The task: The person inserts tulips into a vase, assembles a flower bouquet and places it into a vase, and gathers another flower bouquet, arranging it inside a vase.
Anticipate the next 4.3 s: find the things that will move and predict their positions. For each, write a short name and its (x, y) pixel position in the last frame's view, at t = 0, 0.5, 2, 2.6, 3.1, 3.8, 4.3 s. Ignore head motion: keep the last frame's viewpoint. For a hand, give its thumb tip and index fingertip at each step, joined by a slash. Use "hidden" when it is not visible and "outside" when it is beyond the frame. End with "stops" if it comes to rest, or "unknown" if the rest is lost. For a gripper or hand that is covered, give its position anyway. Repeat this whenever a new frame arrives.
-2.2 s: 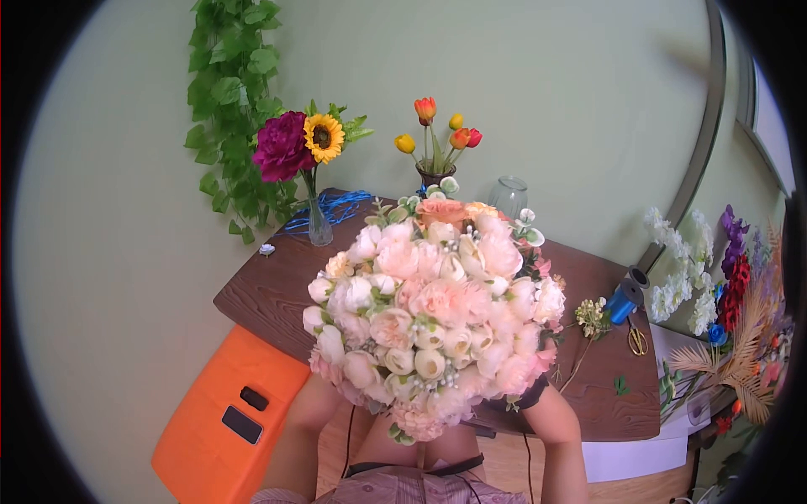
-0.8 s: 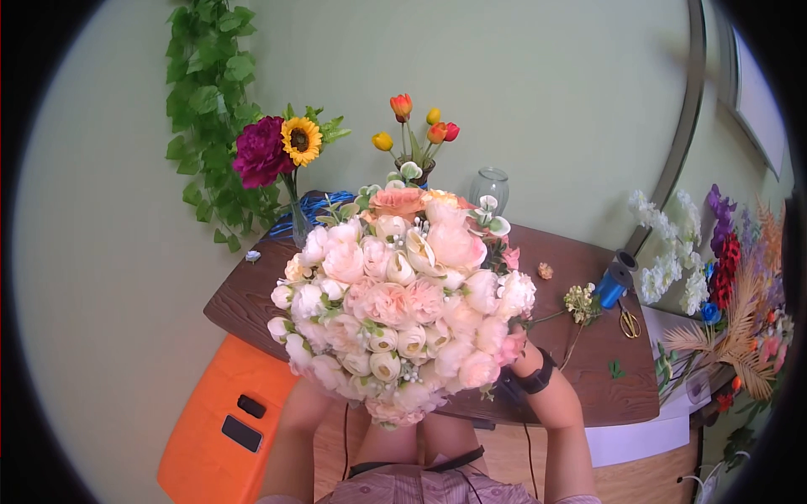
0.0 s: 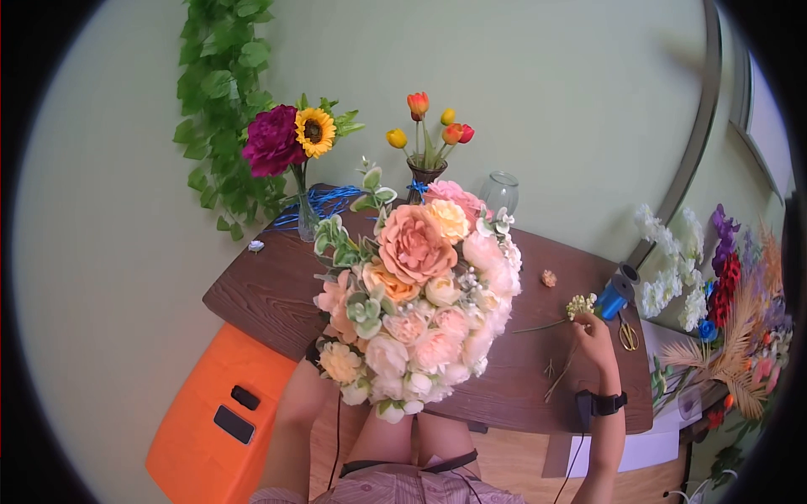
pink and white flower bouquet: (419, 290) (390, 276) (370, 253) (376, 278) (373, 279) (385, 286) (380, 289)
white berry sprig: (581, 307) (583, 314) (523, 247) (500, 253) (494, 266) (522, 269) (511, 254)
left hand: (341, 363)/(340, 344) (336, 371)/(332, 356) (430, 256)/(430, 254) (414, 307)/(416, 303) (417, 314)/(420, 309) (439, 262)/(442, 256) (398, 339)/(401, 330)
right hand: (576, 326)/(578, 321) (582, 345)/(584, 352) (467, 287)/(470, 273) (430, 300)/(433, 284) (423, 317)/(422, 299) (460, 308)/(438, 299) (436, 314)/(427, 295)

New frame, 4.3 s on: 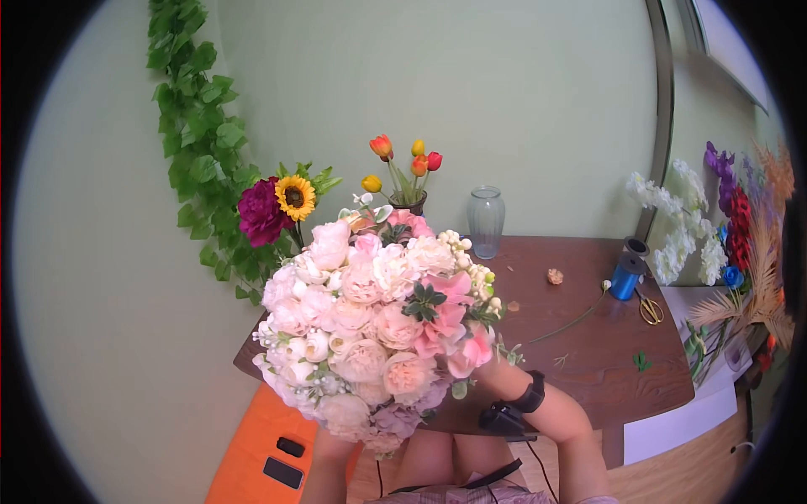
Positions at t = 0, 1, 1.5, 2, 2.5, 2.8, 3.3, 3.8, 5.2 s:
pink and white flower bouquet: (376, 328) (379, 331) (380, 328) (343, 285) (334, 287) (337, 285) (347, 285) (344, 281) (354, 301)
white berry sprig: (474, 271) (483, 282) (485, 278) (407, 202) (391, 209) (394, 212) (415, 217) (403, 214) (423, 235)
left hand: (402, 369)/(404, 360) (386, 391)/(388, 381) (375, 401)/(375, 390) (376, 406)/(375, 395) (358, 372)/(361, 362) (386, 296)/(389, 295) (387, 301)/(390, 306) (390, 299)/(395, 294) (362, 399)/(363, 392)
right hand: (429, 340)/(421, 324) (448, 338)/(429, 334) (427, 361)/(421, 331) (410, 334)/(411, 302) (405, 326)/(407, 306) (402, 326)/(410, 309) (413, 329)/(422, 324) (411, 330)/(419, 323) (428, 328)/(430, 315)

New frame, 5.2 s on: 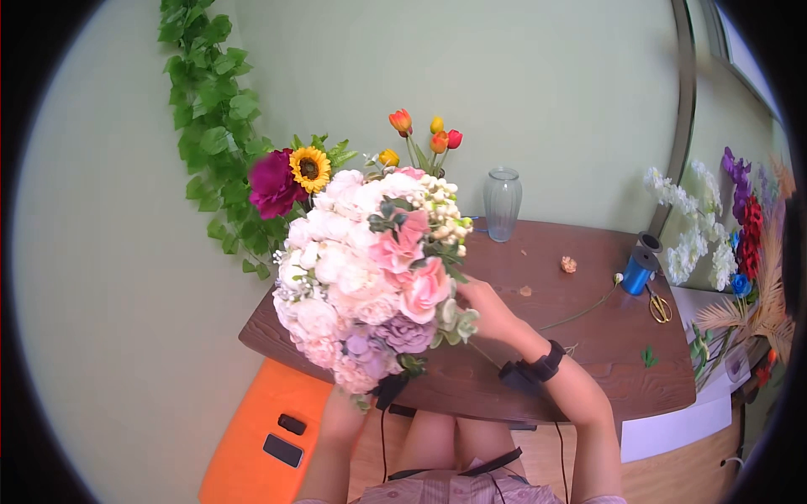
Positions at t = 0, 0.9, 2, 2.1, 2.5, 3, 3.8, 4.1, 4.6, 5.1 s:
pink and white flower bouquet: (368, 277) (491, 317) (531, 242) (528, 238) (526, 230) (505, 226) (500, 220) (496, 225) (495, 229) (494, 232)
white berry sprig: (443, 212) hidden hidden hidden hidden hidden hidden (579, 239) stops
left hand: (371, 379)/(371, 372) (418, 381)/(419, 359) (509, 332)/(508, 322) (511, 329)/(505, 332) (513, 320)/(510, 319) (466, 276)/(421, 244) (475, 259)/(455, 254) (474, 279)/(448, 254) (462, 282)/(459, 232) (435, 274)/(424, 242)
right hand: (443, 308)/(446, 295) (558, 429)/(558, 405) (540, 396)/(545, 371) (515, 354)/(519, 324) (522, 356)/(527, 329) (496, 306)/(502, 276) (489, 270)/(483, 265) (485, 272)/(483, 268) (480, 275)/(479, 254) (477, 280)/(476, 258)

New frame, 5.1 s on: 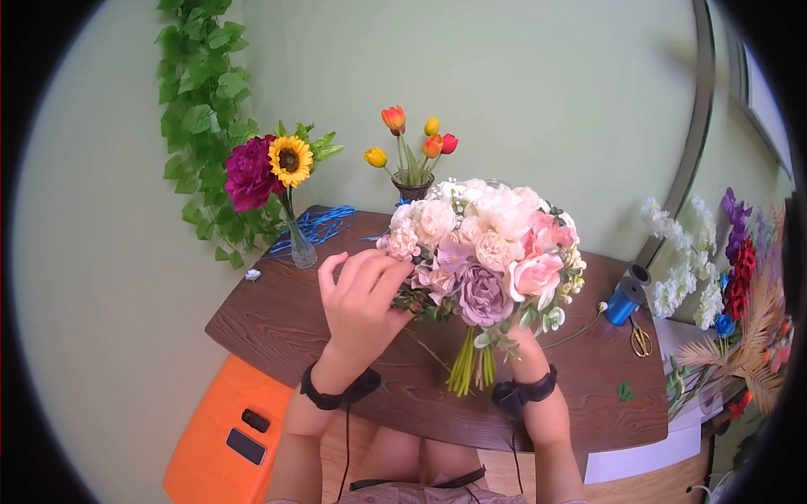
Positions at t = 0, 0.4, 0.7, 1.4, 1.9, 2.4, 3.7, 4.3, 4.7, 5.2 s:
pink and white flower bouquet: (482, 255) (479, 254) (479, 253) (467, 260) (468, 257) (467, 252) (461, 259) (464, 257) (468, 254) (480, 261)
white berry sprig: (571, 272) (574, 272) (574, 273) (555, 276) (553, 269) (560, 267) (544, 270) (548, 271) (553, 275) (557, 298)
left hand: (413, 299)/(404, 265) (413, 308)/(412, 287) (434, 318)/(424, 282) (459, 321)/(473, 302) (451, 322)/(457, 286) (422, 302)/(427, 264) (432, 318)/(434, 278) (446, 308)/(437, 280) (433, 299)/(433, 278) (426, 314)/(426, 270)
right hand: (457, 305)/(459, 282) (457, 309)/(456, 283) (457, 309)/(455, 283) (457, 310)/(453, 283) (454, 308)/(451, 281) (451, 303)/(452, 293) (444, 303)/(442, 285) (449, 302)/(447, 281) (450, 302)/(453, 273) (455, 308)/(464, 278)

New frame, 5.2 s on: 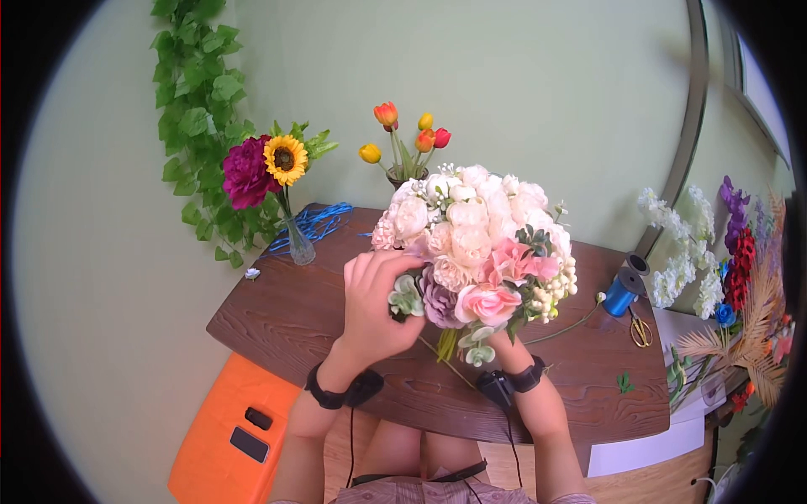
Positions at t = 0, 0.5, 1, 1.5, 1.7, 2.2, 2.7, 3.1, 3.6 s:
pink and white flower bouquet: (474, 252) (478, 258) (470, 268) (476, 260) (475, 261) (474, 264) (455, 276) (446, 280) (446, 284)
white berry sprig: (552, 287) (537, 326) (539, 343) (498, 358) (514, 353) (500, 365) (469, 373) (461, 374) (464, 380)
left hand: (419, 304)/(417, 260) (452, 302)/(461, 269) (439, 334)/(456, 343) (479, 380)/(487, 330) (467, 380)/(483, 356) (470, 368)/(476, 336) (429, 320)/(452, 302) (408, 324)/(418, 290) (407, 330)/(412, 298)
right hand: (450, 300)/(459, 269) (459, 308)/(466, 277) (469, 327)/(476, 297) (468, 326)/(475, 297) (467, 323)/(472, 294) (469, 317)/(474, 290) (457, 311)/(460, 285) (446, 304)/(449, 280) (445, 310)/(448, 280)

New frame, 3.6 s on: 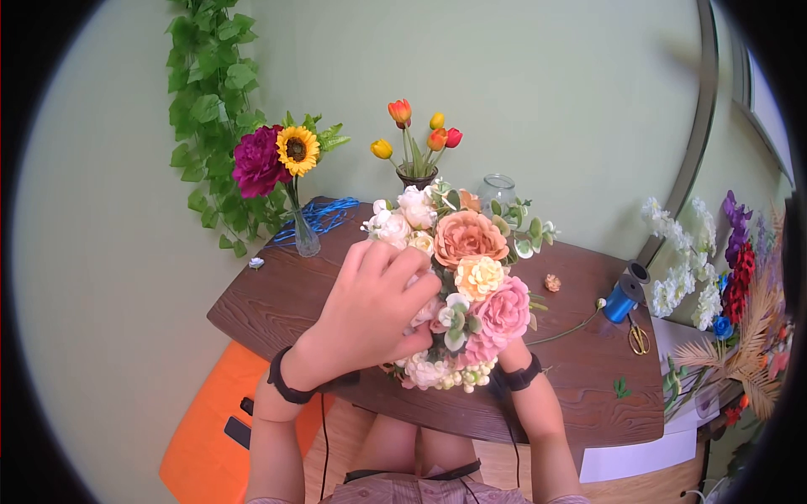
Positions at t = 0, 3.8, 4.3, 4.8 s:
pink and white flower bouquet: (454, 280) hidden hidden (487, 243)
left hand: (417, 322)/(425, 290) (407, 288)/(408, 224) (408, 268)/(408, 219) (417, 273)/(424, 229)

